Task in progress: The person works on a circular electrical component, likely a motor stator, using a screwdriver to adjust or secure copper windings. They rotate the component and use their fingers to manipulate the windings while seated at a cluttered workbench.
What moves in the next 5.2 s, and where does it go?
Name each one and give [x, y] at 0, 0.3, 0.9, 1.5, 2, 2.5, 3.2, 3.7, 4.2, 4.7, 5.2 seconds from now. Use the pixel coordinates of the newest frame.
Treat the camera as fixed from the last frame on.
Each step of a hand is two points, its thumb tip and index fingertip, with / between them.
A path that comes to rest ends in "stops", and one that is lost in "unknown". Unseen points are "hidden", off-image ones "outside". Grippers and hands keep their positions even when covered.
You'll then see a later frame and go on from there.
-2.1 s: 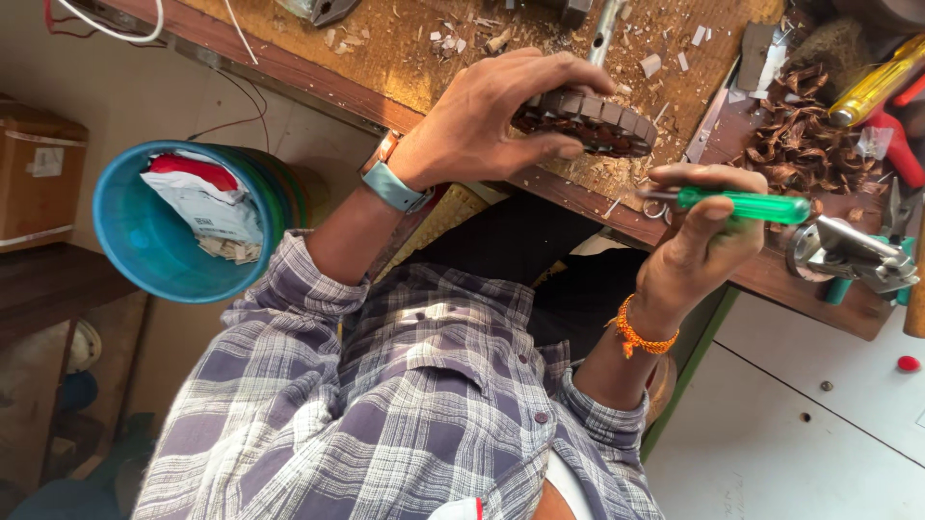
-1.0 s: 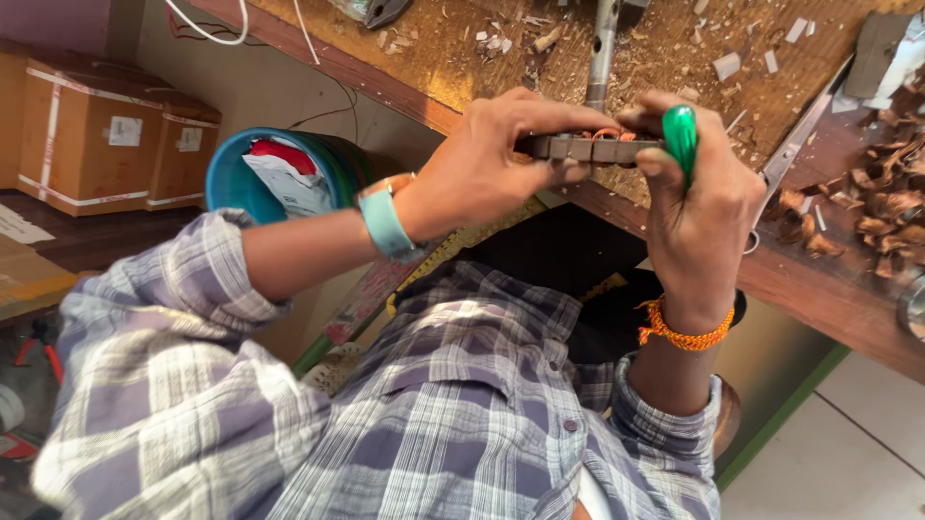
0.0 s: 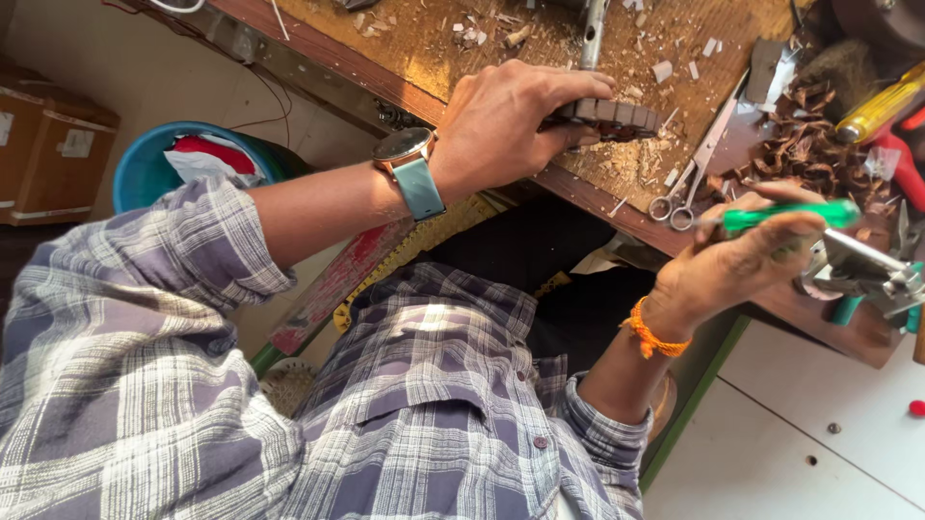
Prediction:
motor stator with copper windings: [607, 116] [613, 115] [619, 113] [630, 103] [633, 109] [649, 103] [635, 112] [597, 131] [607, 123] [557, 39] [596, 78]
green-handled screwdriver: [773, 218] [746, 221] [702, 232] [664, 211] [643, 224] [647, 229] [668, 236] [718, 240] [656, 185] [572, 129] [604, 250]
left hand: [585, 135]/[602, 90] [589, 132]/[610, 81] [604, 144]/[603, 102] [617, 132]/[602, 93] [606, 118]/[596, 103] [612, 115]/[621, 74] [623, 141]/[627, 87] [566, 152]/[615, 103] [571, 106]/[619, 58] [576, 85]/[549, 2] [587, 111]/[605, 41]
right hand: [809, 224]/[763, 196] [779, 247]/[762, 214] [674, 230]/[728, 212] [637, 183]/[687, 204] [629, 170]/[653, 193] [641, 206]/[667, 195] [674, 231]/[720, 211] [710, 242]/[767, 232] [618, 178]/[659, 152] [565, 160]/[613, 110] [613, 256]/[617, 230]

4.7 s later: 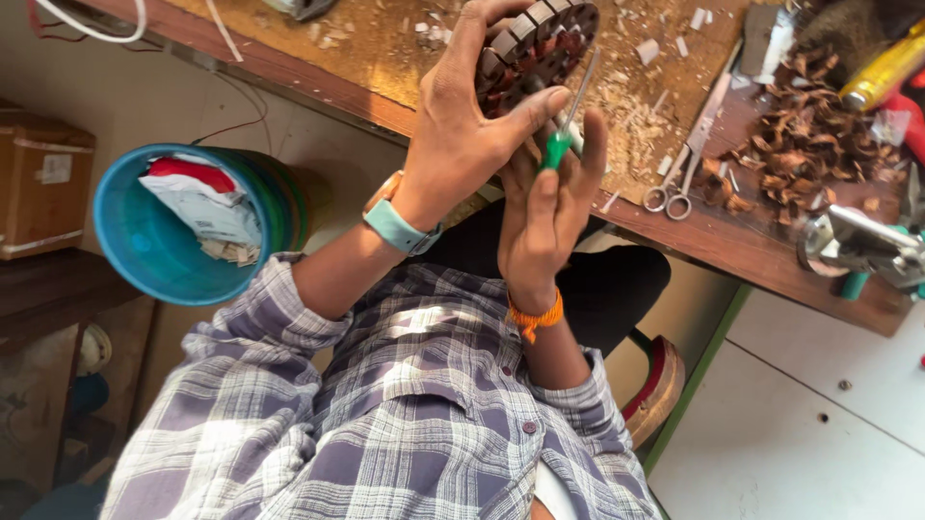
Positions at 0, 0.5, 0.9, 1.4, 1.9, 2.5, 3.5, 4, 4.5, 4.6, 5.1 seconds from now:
motor stator with copper windings: [535, 55] [578, 92] [586, 112] [589, 105] [591, 102] [608, 92] [605, 90] [598, 95] [608, 98] [608, 96] [614, 81]
green-handled screwdriver: [559, 142] [601, 259] [630, 223] [652, 206] [666, 197] [693, 170] [644, 188] [617, 144] [609, 130] [608, 127] [613, 109]
left hand: [557, 102]/[523, 20] [573, 123]/[583, 57] [564, 140]/[612, 78] [579, 133]/[619, 71] [578, 129]/[615, 73] [583, 121]/[625, 64] [570, 112]/[620, 57] [582, 141]/[616, 56] [571, 115]/[610, 66] [574, 116]/[616, 62] [586, 100]/[623, 49]
right hand: [554, 175]/[600, 117] [610, 266]/[614, 236] [605, 217]/[635, 182] [621, 184]/[646, 162] [635, 179]/[658, 150] [659, 159]/[671, 127] [620, 164]/[633, 131] [619, 179]/[629, 135] [592, 188]/[620, 136] [595, 185]/[623, 134] [617, 174]/[638, 112]

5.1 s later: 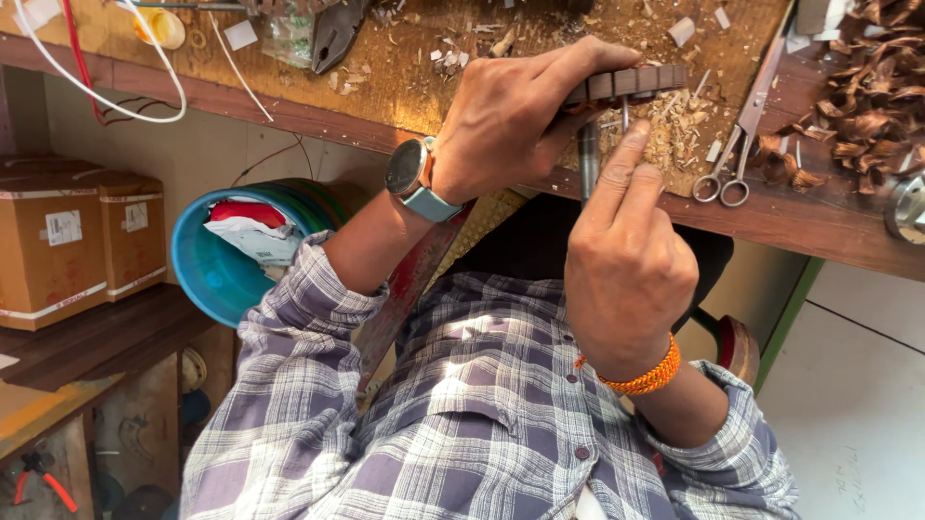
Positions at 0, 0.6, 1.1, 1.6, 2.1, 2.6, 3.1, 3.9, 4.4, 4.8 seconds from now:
motor stator with copper windings: [624, 85] [602, 96] [590, 101] [578, 137] [568, 149] [571, 141] [573, 143] [567, 143] stops
green-handled screwdriver: [626, 116] [700, 244] [766, 178] [659, 161] [635, 212] [683, 217] [644, 211] [595, 193] [622, 180] [660, 208]
left hand: [598, 108]/[628, 53] [583, 117]/[611, 65] [563, 128]/[589, 74] [558, 169]/[568, 106] [543, 178]/[546, 143] [544, 175]/[542, 141] [547, 179]/[548, 141] [542, 182]/[545, 142] [542, 178]/[542, 136] [538, 181]/[542, 144]
right hand: [641, 183]/[654, 118] [669, 230]/[700, 181] [730, 169]/[759, 146] [613, 151]/[634, 120] [579, 176]/[621, 173] [708, 227]/[697, 179] [641, 213]/[654, 174] [623, 232]/[621, 183] [618, 181]/[624, 149] [651, 213]/[645, 173]

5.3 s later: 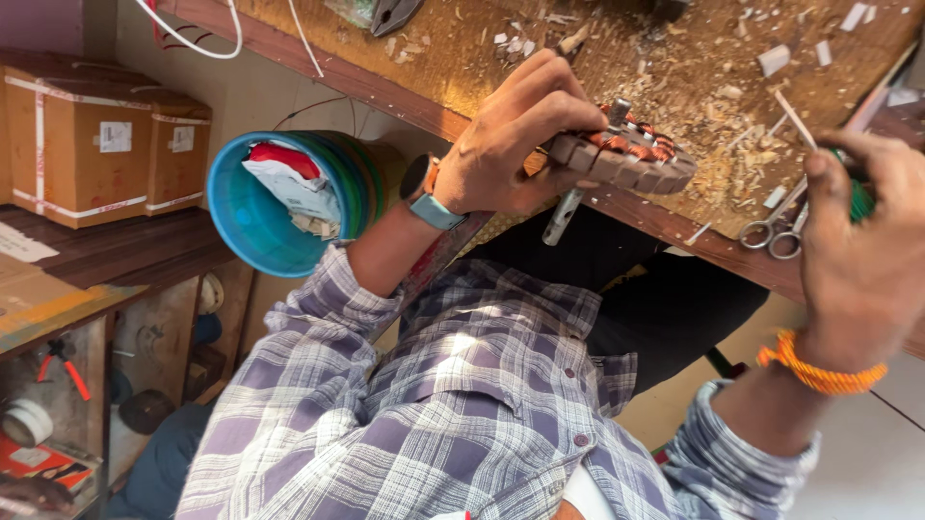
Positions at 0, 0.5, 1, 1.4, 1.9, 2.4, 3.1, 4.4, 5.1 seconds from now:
motor stator with copper windings: [624, 155] [650, 78] [634, 89] [625, 92] [624, 107] [630, 113] [632, 100] [645, 121] [648, 122]
green-handled screwdriver: [846, 181] [808, 43] stops
small white insulation paper piece: [773, 59] [773, 59] [773, 59] [773, 59] [773, 59] [773, 59] [829, 51] [644, 159] [627, 165]
left hand: [598, 176]/[600, 122] [632, 100]/[663, 29] [621, 110]/[654, 47] [610, 113]/[645, 62] [601, 119]/[651, 92] [619, 127]/[643, 93] [626, 123]/[654, 76] [624, 127]/[677, 88] [624, 127]/[672, 92]
right hand: [822, 177]/[835, 162] [724, 146]/[743, 123] [680, 122]/[658, 110] [673, 100]/[653, 120] [668, 123]/[651, 143] [914, 106]/outside [850, 29]/[853, 7] [684, 143]/[687, 149] [697, 148]/[690, 137]

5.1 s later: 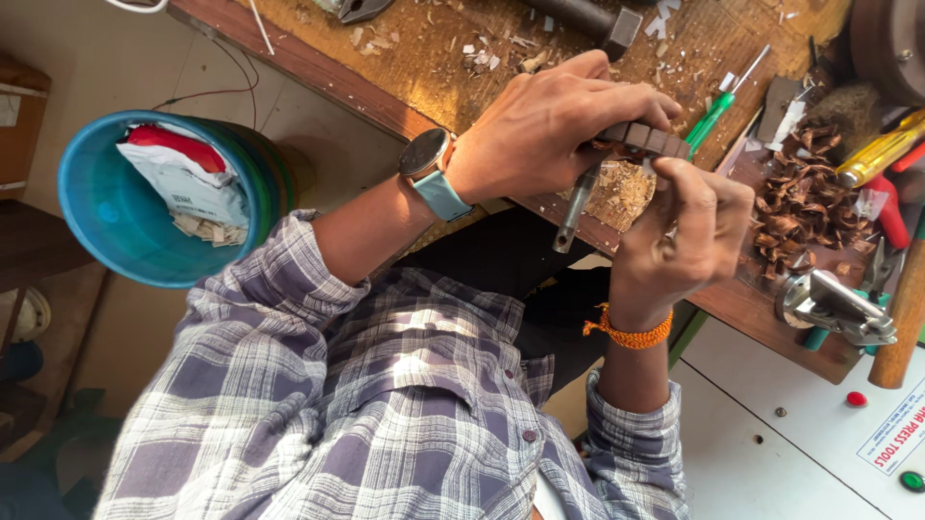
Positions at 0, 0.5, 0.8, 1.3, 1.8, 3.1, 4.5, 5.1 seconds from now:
motor stator with copper windings: [636, 142] [632, 145] [625, 147] [630, 146] [626, 140] [626, 151] [613, 171] [608, 174]
small white insulation paper piece: [649, 166] [643, 163] [633, 165] [635, 161] [624, 158] hidden [629, 198] [621, 191]
left hand: [611, 145]/[665, 117] [619, 159]/[660, 121] [605, 166]/[651, 113] [601, 166]/[642, 122] [608, 161]/[636, 121] [603, 170]/[613, 145] [582, 208]/[626, 134] [592, 201]/[607, 141]
right hand: [669, 167]/[672, 156] [650, 164]/[663, 164] [642, 166]/[654, 171] [640, 164]/[646, 165] [636, 162]/[637, 160] [634, 172]/[629, 168] [621, 191]/[654, 151] [609, 192]/[631, 164]

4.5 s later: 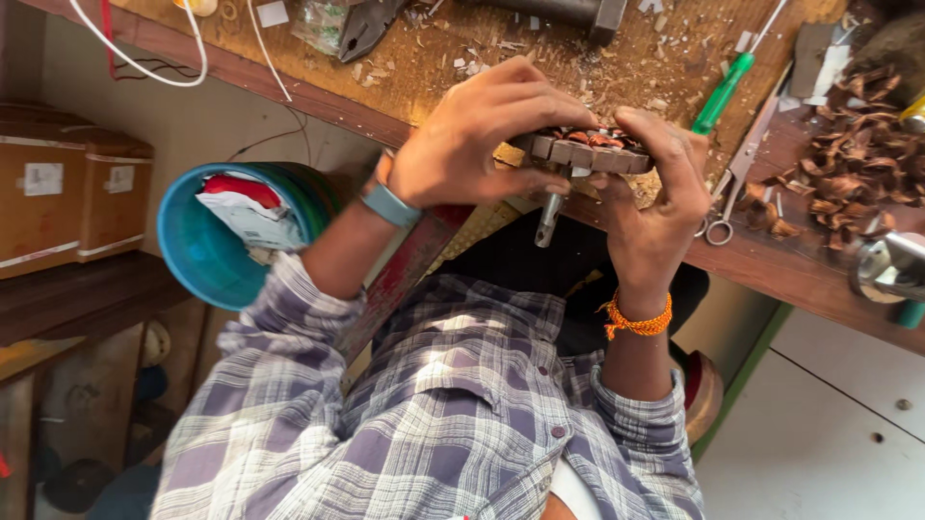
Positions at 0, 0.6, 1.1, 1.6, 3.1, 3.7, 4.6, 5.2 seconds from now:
motor stator with copper windings: [584, 149] [579, 152] [574, 156] [571, 158] [561, 162] [595, 128] [582, 163] [558, 80]
left hand: [560, 189]/[586, 111] [569, 181]/[571, 120] [566, 186]/[567, 131] [559, 188]/[570, 132] [546, 194]/[568, 151] [599, 167]/[619, 101] [580, 184]/[599, 149] [575, 156]/[525, 41]
right hand: [594, 167]/[627, 122] [574, 169]/[604, 139] [582, 157]/[616, 138] [564, 172]/[594, 151] [566, 183]/[586, 143] [596, 148]/[622, 88] [599, 196]/[623, 118] [535, 192]/[566, 117]

